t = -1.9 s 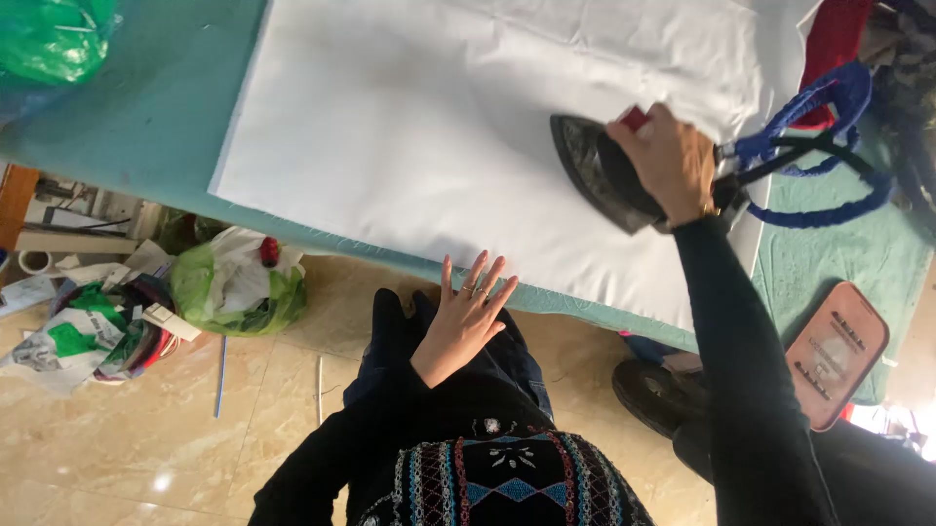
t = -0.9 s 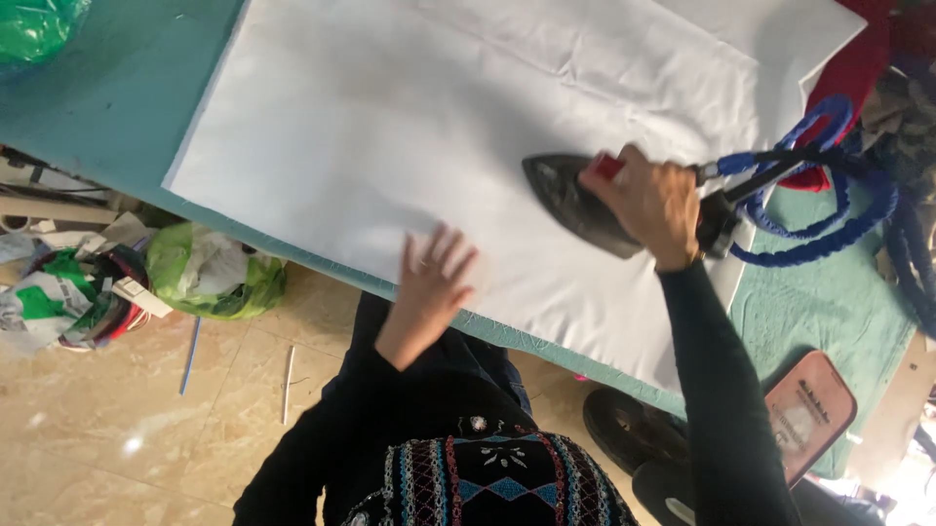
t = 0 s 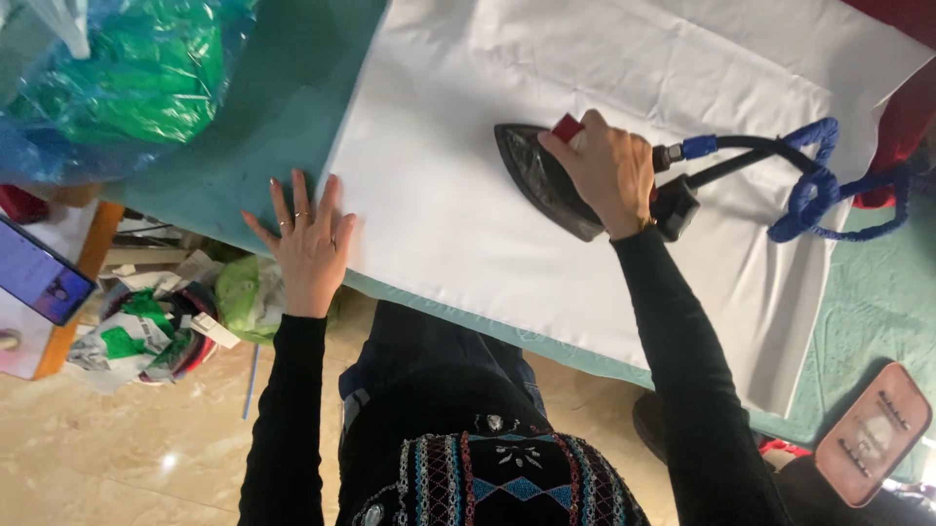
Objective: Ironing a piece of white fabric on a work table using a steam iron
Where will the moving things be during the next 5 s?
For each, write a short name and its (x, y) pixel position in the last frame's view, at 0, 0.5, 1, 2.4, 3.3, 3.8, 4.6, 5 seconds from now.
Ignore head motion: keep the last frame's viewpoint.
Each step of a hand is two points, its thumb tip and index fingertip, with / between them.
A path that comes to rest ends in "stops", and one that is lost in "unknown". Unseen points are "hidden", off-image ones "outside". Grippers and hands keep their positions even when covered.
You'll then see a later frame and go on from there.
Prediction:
black steam iron with red handle and blue hose: (573, 180) (539, 178) (498, 192) (404, 170) (437, 126) (426, 257) (470, 166) (462, 261)
left hand: (355, 218)/(334, 180) (404, 156)/(399, 110) (363, 108)/(367, 70) (246, 184)/(254, 176) (312, 222)/(274, 186) (310, 227)/(282, 187) (300, 228)/(286, 188) (301, 224)/(284, 185)
right hand: (539, 140)/(585, 144) (507, 133)/(555, 143) (463, 177)/(516, 172) (355, 148)/(409, 140) (393, 69)/(444, 74) (380, 255)/(431, 249) (431, 136)/(478, 140) (419, 261)/(460, 248)

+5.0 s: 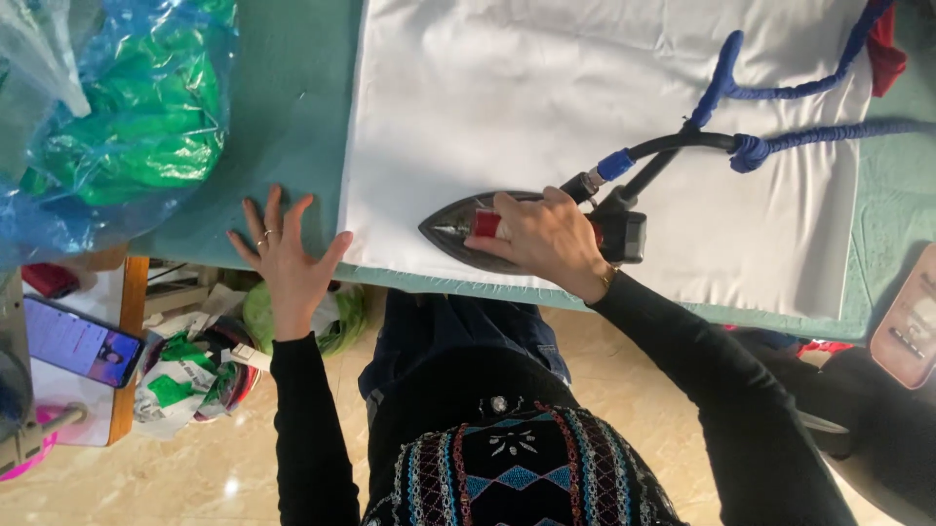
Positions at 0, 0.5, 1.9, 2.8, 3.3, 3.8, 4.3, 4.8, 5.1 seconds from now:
black steam iron with red handle and blue hose: (512, 234) (542, 89) (624, 279) outside (935, 318) stops
white fabric: (603, 131) (603, 131) (603, 131) (567, 131) (589, 141) (598, 151) (595, 221) (573, 245) (570, 231)
left hand: (345, 232)/(315, 197) (360, 241)/(317, 197) (370, 242)/(327, 201) (329, 225)/(319, 200) (363, 222)/(347, 241) (363, 216)/(341, 207) (318, 289)/(314, 279) (323, 338)/(319, 323) (347, 313)/(334, 308)
right hand: (469, 243)/(507, 221) (507, 45)/(543, 1) (631, 278)/(637, 281) outside (830, 269)/(820, 266) (846, 275)/(844, 280) (863, 352)/(860, 358) (768, 378)/(769, 380) (750, 356)/(752, 357)

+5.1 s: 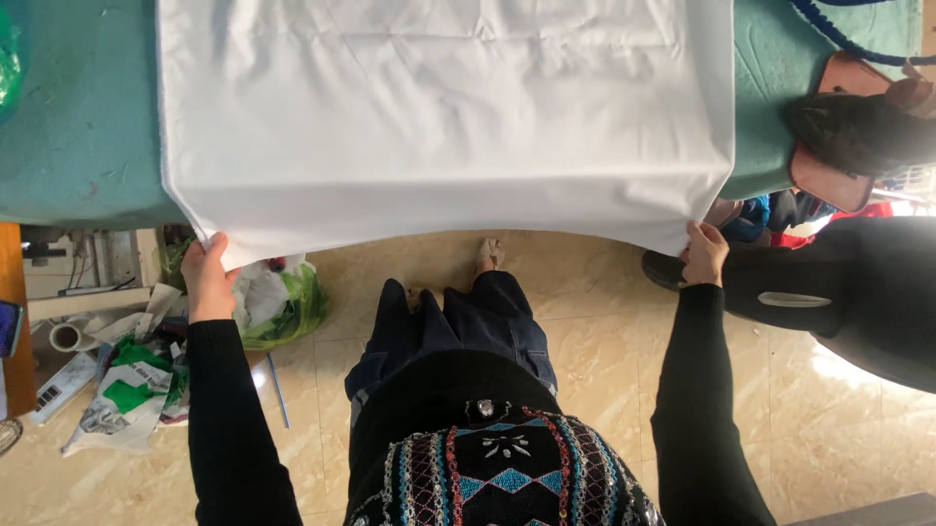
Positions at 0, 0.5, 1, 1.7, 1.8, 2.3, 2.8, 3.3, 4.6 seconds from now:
black steam iron with red handle and blue hose: (866, 131) (866, 131) (866, 131) (866, 131) (866, 131) (863, 125) (825, 146) (650, 139) (653, 99)
white fabric: (446, 102) (425, 91) (422, 115) (421, 66) stops
left hand: (225, 229)/(217, 232) (211, 240)/(217, 244) (201, 266)/(207, 273) (483, 157)/(469, 111) (487, 152)/(467, 107) (548, 165)/(525, 117) (581, 198)/(587, 141) (527, 177)/(525, 126) (249, 83)/(205, 60)
right hand: (691, 218)/(695, 220) (688, 209)/(685, 212) (696, 234)/(693, 236) (643, 102)/(654, 70) (662, 84)/(674, 51) (869, 117)/outside (868, 100)/(844, 70) (663, 93)/(668, 83) (641, 58)/(686, 41)

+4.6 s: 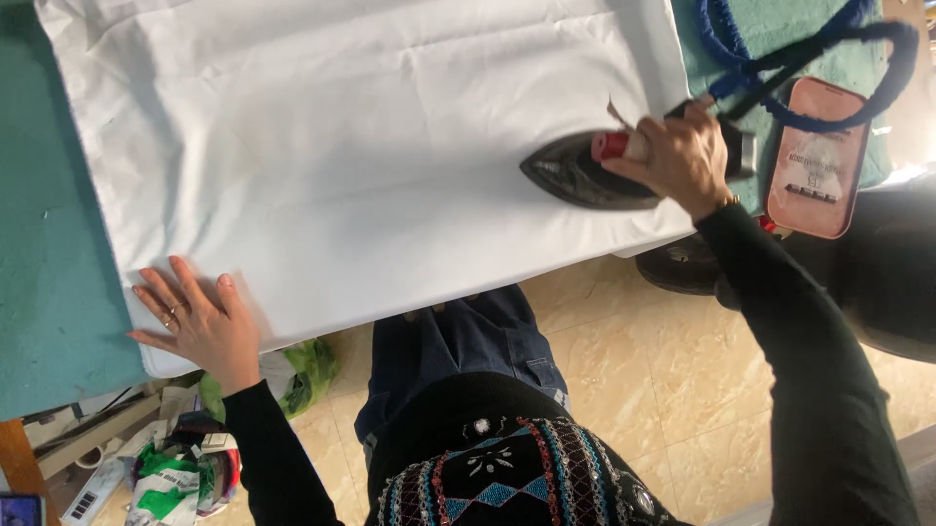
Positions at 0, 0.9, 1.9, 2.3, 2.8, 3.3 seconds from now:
black steam iron with red handle and blue hose: (622, 165) (622, 184) (635, 161) stops
white fabric: (380, 158) (380, 158) (380, 158) (400, 149) (379, 152) (330, 71)
left hand: (221, 278)/(173, 259) (216, 266)/(178, 254) (198, 223)/(146, 200) outside (195, 119)/(183, 114) (199, 35)/outside
right hand: (603, 162)/(644, 139) (598, 192)/(629, 151) (645, 29)/(639, 17) outside (649, 42)/(640, 35) outside

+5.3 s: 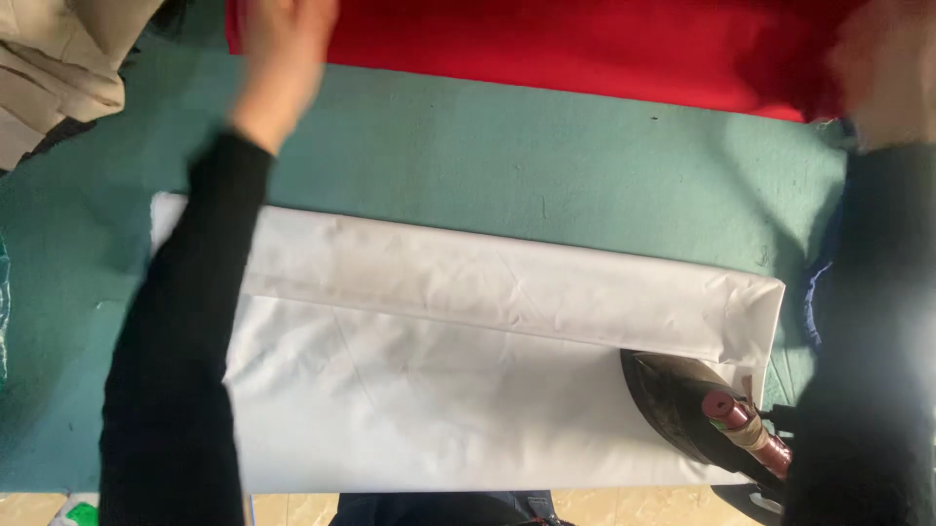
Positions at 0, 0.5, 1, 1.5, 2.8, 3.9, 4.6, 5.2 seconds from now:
black steam iron with red handle and blue hose: (705, 416) (705, 416) (705, 416) (705, 416) (700, 394) (697, 442) (680, 407) (715, 261)
white fabric: (468, 358) (450, 351) (446, 354) (473, 300) (442, 293) stops
folded red fabric: (548, 41) (757, 146) stops
left hand: (354, 34)/(340, 5) (384, 295)/(382, 237) (271, 257)/(305, 243) (236, 93)/(220, 90) (547, 457)/(557, 412) (291, 432)/(247, 395) (165, 403)/(124, 371) (164, 401)/(126, 377)
right hand: (884, 6)/(852, 34) (694, 302)/(693, 236) (722, 342)/(716, 311) (805, 183)/(809, 186) (684, 397)/(723, 386) (679, 482)/(724, 466) (654, 414)/(711, 420) (708, 224)/(760, 235)

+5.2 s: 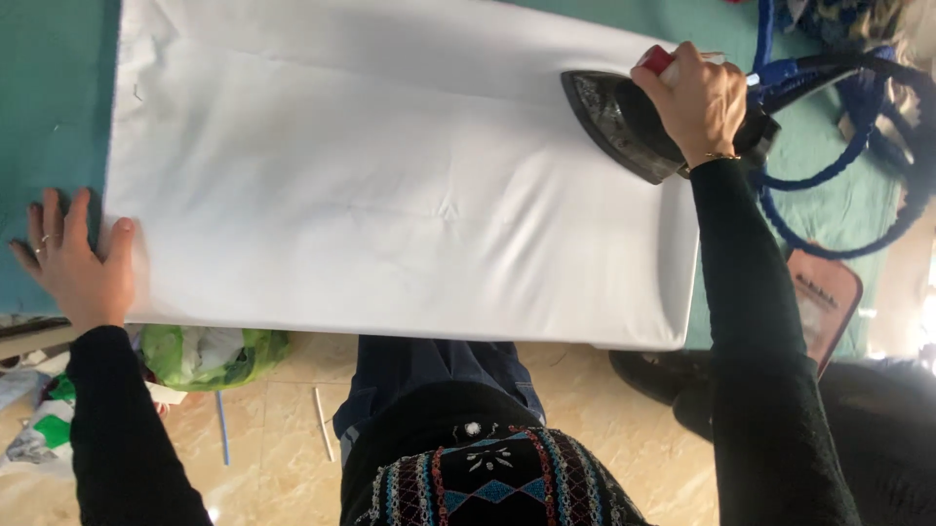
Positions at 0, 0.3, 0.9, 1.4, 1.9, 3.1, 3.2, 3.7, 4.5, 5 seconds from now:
black steam iron with red handle and blue hose: (651, 123) (659, 94) (633, 153) (637, 153) (663, 87) (654, 96) (648, 120) (655, 179) (662, 131) (629, 214)
left hand: (121, 220)/(86, 193) (121, 224)/(85, 196) (296, 126)/(271, 83) (306, 8)/outside (304, 4)/outside (479, 185)/(468, 135) (479, 200)/(469, 151) stops
right hand: (635, 67)/(681, 73) (645, 34)/(692, 44) (610, 113)/(653, 114) (607, 118)/(657, 107) (645, 41)/(697, 26) (651, 29)/(694, 36) (652, 57)/(687, 63) (684, 104)/(712, 136) (713, 47)/(714, 84) (662, 150)/(682, 177)

